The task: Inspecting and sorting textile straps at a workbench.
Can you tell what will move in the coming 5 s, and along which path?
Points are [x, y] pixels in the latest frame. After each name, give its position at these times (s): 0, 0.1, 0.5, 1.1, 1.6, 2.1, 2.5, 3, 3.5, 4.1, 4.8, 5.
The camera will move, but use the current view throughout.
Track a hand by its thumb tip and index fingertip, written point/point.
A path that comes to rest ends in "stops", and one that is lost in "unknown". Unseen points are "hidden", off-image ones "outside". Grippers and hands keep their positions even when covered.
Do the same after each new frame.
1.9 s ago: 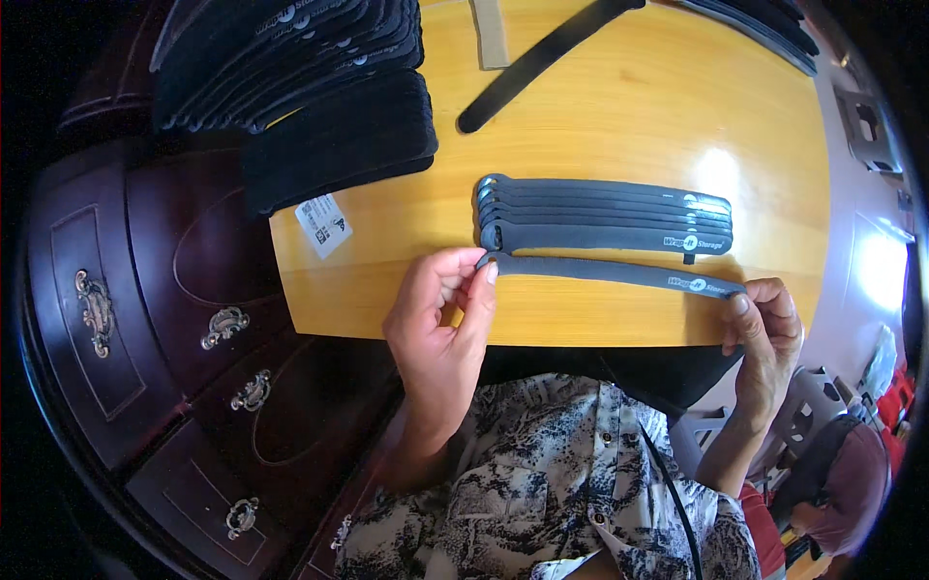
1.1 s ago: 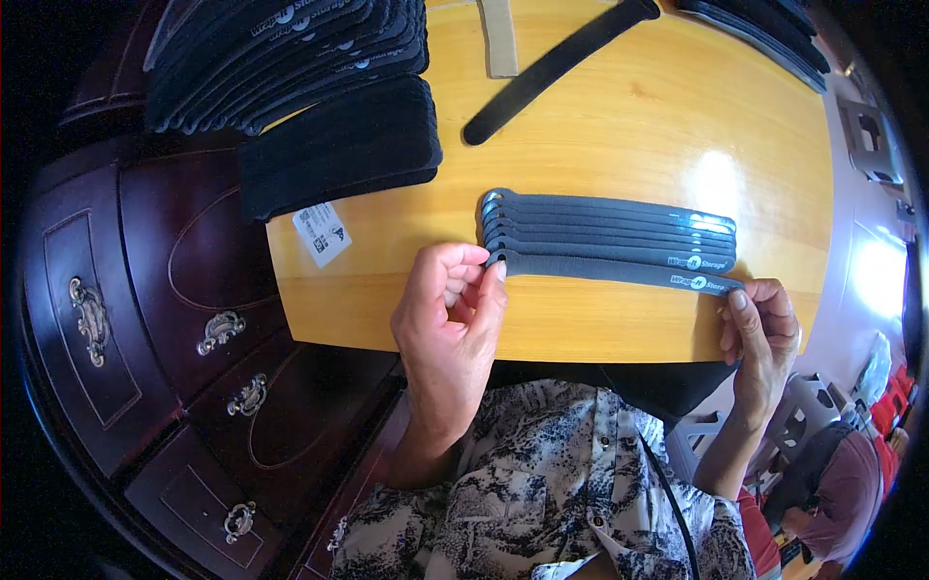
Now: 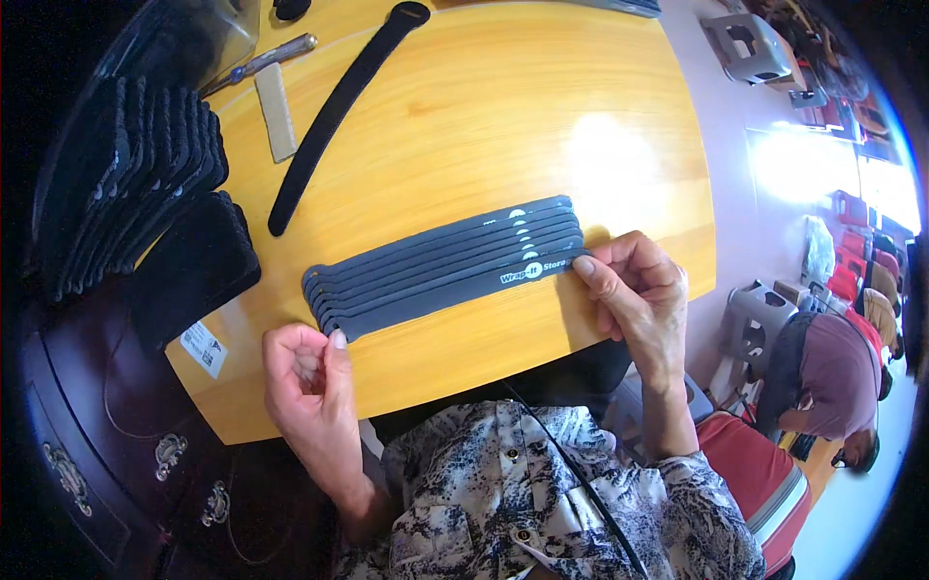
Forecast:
black hook-and-loop strap: [457, 291] [458, 290] [457, 289] [455, 287] [442, 286] [446, 272] [444, 258] stops
black hook-and-loop strap: [335, 110] [335, 110] [335, 110] [335, 110] [335, 110] [335, 110] [335, 110] [335, 110] [334, 100] [560, 326] [604, 275] [602, 264]
left hand: [336, 334]/[321, 345] [337, 333]/[323, 344] [335, 334]/[324, 346] [336, 330]/[325, 339] [331, 327]/[324, 333] [427, 296]/[420, 287] [408, 273]/[413, 273] [343, 146]/[312, 132] [322, 126]/[304, 120] [523, 348]/[578, 323] [619, 358]/[622, 337] [627, 351]/[625, 331]
right hand: [583, 263]/[591, 269] [582, 262]/[589, 268] [579, 257]/[587, 268] [572, 253]/[584, 267] [561, 239]/[582, 247] [478, 278]/[507, 279] [474, 261]/[497, 285] [522, 232]/[539, 262] [563, 267]/[563, 290] [652, 371]/[649, 339] [650, 343]/[637, 335] [638, 352]/[626, 341]

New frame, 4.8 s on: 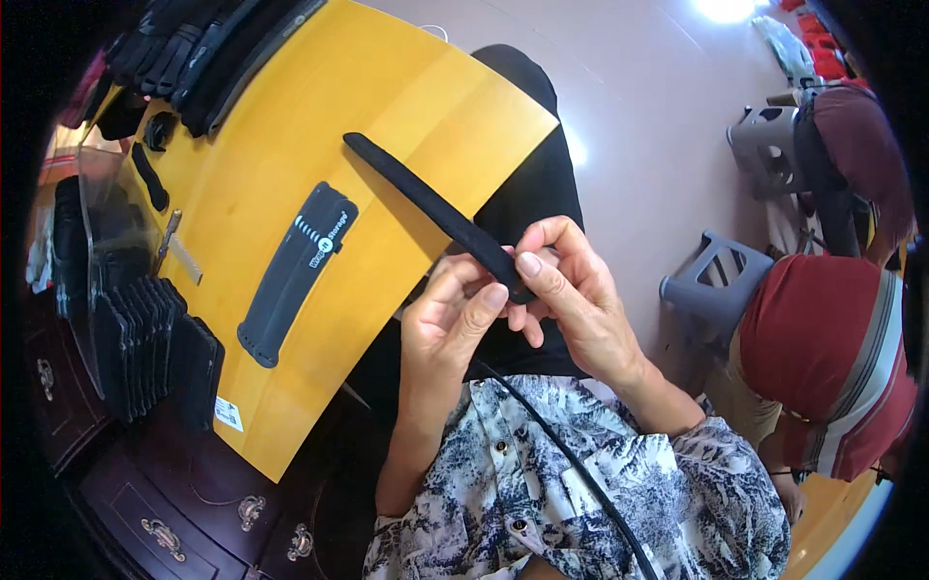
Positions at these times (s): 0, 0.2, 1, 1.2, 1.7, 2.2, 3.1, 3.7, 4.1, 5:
black hook-and-loop strap: [440, 212] [427, 203] [409, 199] [401, 201] [414, 218] [467, 193] [460, 188] [450, 174] [445, 170] [433, 164]
left hand: [502, 286]/[510, 259] [499, 275]/[504, 252] [471, 286]/[494, 258] [469, 290]/[484, 263] [472, 291]/[465, 280] [470, 303]/[458, 290] [478, 310]/[471, 294] [467, 292]/[457, 282] [462, 290]/[445, 277] [438, 268]/[440, 259]
right hand: [535, 249]/[527, 247] [526, 267]/[518, 261] [524, 263]/[508, 286] [510, 283]/[501, 299] [505, 299]/[503, 286] [502, 316]/[501, 300] [499, 306]/[500, 292] [479, 286]/[489, 279] [468, 283]/[484, 278] [459, 265]/[473, 264]

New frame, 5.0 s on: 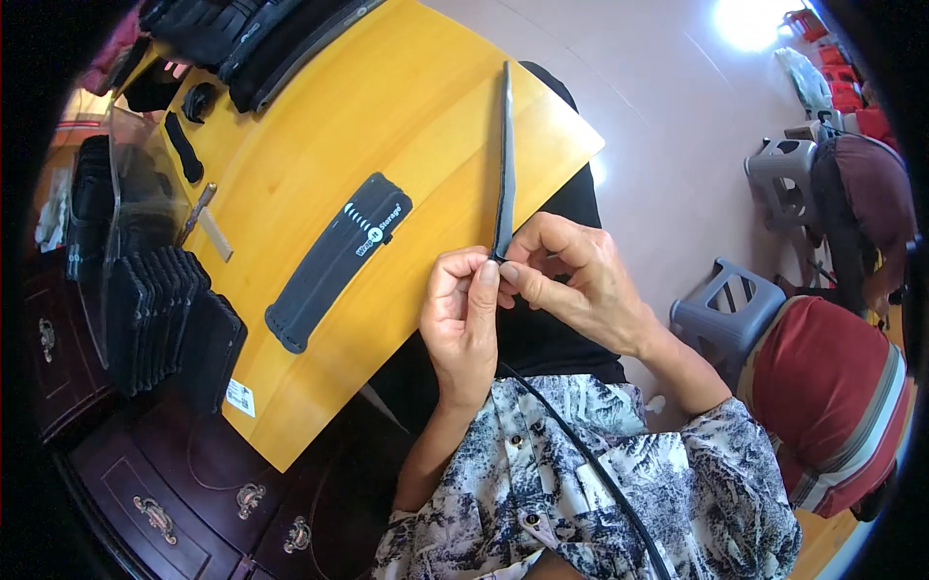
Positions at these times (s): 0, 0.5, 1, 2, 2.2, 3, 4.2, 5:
black hook-and-loop strap: [507, 167] [510, 174] [509, 179] [514, 198] [507, 207] [491, 182] [529, 209] [534, 205]
black hook-and-loop strap: hidden hidden hidden outside [425, 37] [362, 101] stops
left hand: [490, 268]/[490, 259] [511, 263]/[510, 278] [493, 253]/[510, 270] [496, 271]/[490, 283] [494, 276]/[484, 287] [470, 287]/[466, 291] [515, 311]/[512, 298] [523, 309]/[520, 296]
right hand: [512, 267]/[522, 267] [525, 260]/[525, 263] [521, 275]/[513, 215] outside [377, 94]/[373, 85] [466, 251]/[461, 229] [535, 306]/[539, 292] [543, 302]/[545, 293]

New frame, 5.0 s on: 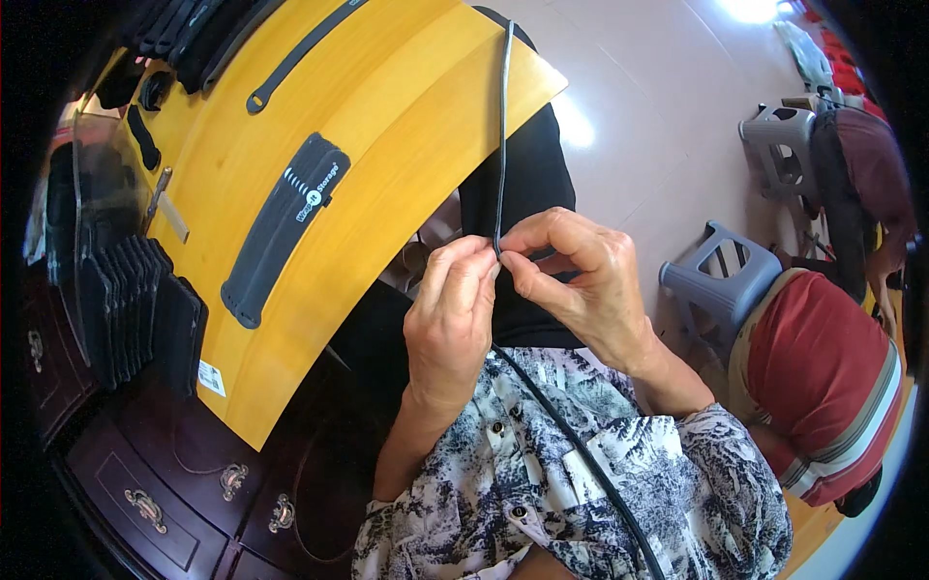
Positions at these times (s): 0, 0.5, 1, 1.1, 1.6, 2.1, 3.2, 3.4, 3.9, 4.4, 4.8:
black hook-and-loop strap: [502, 145] [493, 141] [498, 143] [499, 143] [501, 142] [473, 140] [474, 170] [481, 161] [617, 213] [425, 208] [411, 236]
black hook-and-loop strap: hidden hidden hidden hidden hidden hidden hidden hidden [598, 167] outside outside
left hand: [493, 266]/[489, 250] [490, 262]/[483, 248] [472, 254]/[466, 245] [469, 252]/[465, 243] [467, 251]/[460, 246] [462, 250]/[458, 249] [534, 279]/[512, 302] [529, 269]/[530, 292] [602, 274]/[577, 303] [423, 317]/[421, 335] [370, 333]/[356, 309]
right hand: [516, 257]/[519, 246] [508, 247]/[511, 239] [492, 249]/[495, 240] [492, 247]/[494, 238] [485, 246]/[489, 239] [487, 253]/[493, 237] [569, 227]/[557, 229] [561, 278]/[543, 221] [674, 78]/[614, 97] outside [412, 0]/outside

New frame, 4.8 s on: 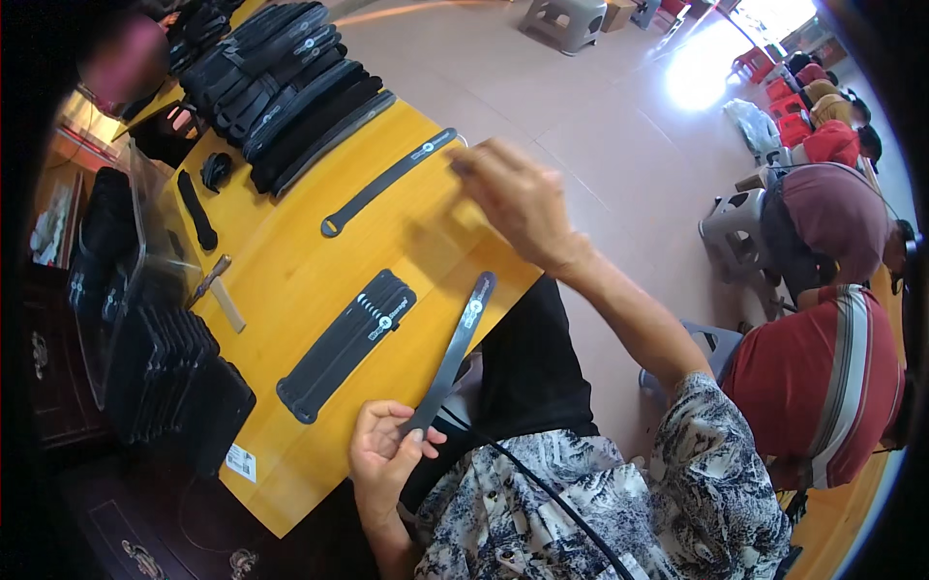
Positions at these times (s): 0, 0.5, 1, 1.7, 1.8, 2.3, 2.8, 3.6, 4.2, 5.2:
black hook-and-loop strap: [454, 358] [454, 392] [424, 424] [379, 397] [374, 394] [369, 378] [364, 375] [366, 374] stops
black hook-and-loop strap: [464, 167] [448, 186] [430, 196] stops
left hand: [420, 431]/[408, 412] [393, 448]/[390, 430] [378, 460]/[371, 443] [330, 452]/[322, 440] [327, 449]/[316, 437] [320, 432]/[308, 430] stops
right hand: [469, 176]/[461, 153] [385, 246]/[383, 219] [457, 413]/[451, 384] [454, 323]/[455, 318] [455, 322]/[463, 314] [453, 299]/[459, 296] [444, 295]/[455, 296] [442, 295]/[453, 297] [440, 294]/[448, 295] [434, 300]/[446, 300]

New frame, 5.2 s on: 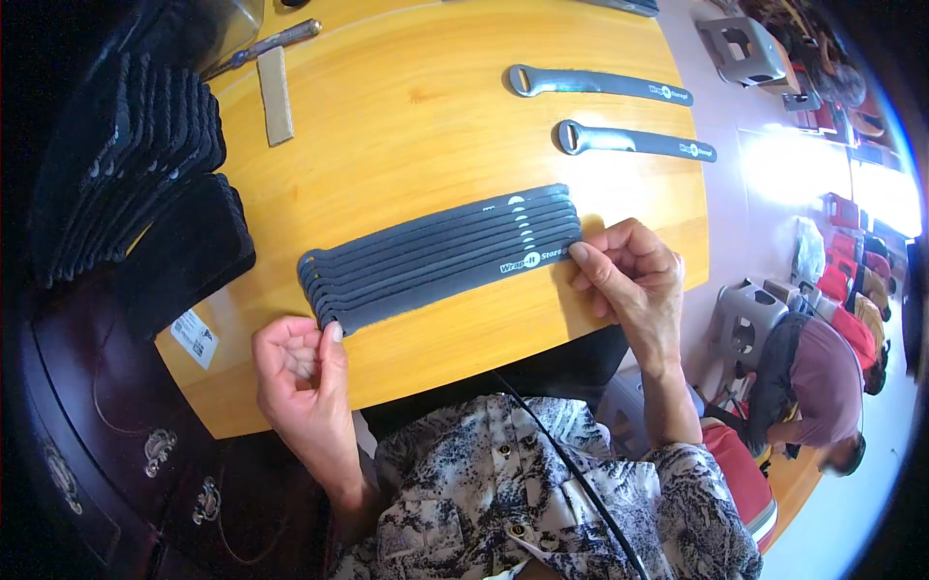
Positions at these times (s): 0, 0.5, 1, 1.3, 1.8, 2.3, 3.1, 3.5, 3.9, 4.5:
black hook-and-loop strap: [640, 142] [640, 142] [640, 142] [640, 142] [627, 139] [624, 159] [648, 237] [536, 303] [476, 329] [467, 330]
tan cardboard strip: [276, 96] [276, 96] [276, 96] [276, 96] [266, 87] [287, 157] [297, 296] [296, 304] stops
left hand: [332, 327]/[311, 327] [332, 322]/[312, 323] [351, 315]/[366, 313] [328, 294]/[361, 301] [290, 119]/[273, 97] [293, 221]/[276, 175] [314, 341]/[295, 312] [313, 342]/[293, 312] [328, 361]/[292, 327] [350, 367]/[344, 353]
right hand: [579, 250]/[586, 256] [578, 237]/[600, 238] [531, 253]/[550, 261] [530, 235]/[553, 258] [649, 159]/[645, 130] [650, 176]/[655, 159] [667, 259]/[667, 250] [551, 315]/[557, 290] [486, 344]/[488, 313] [579, 312]/[584, 297]

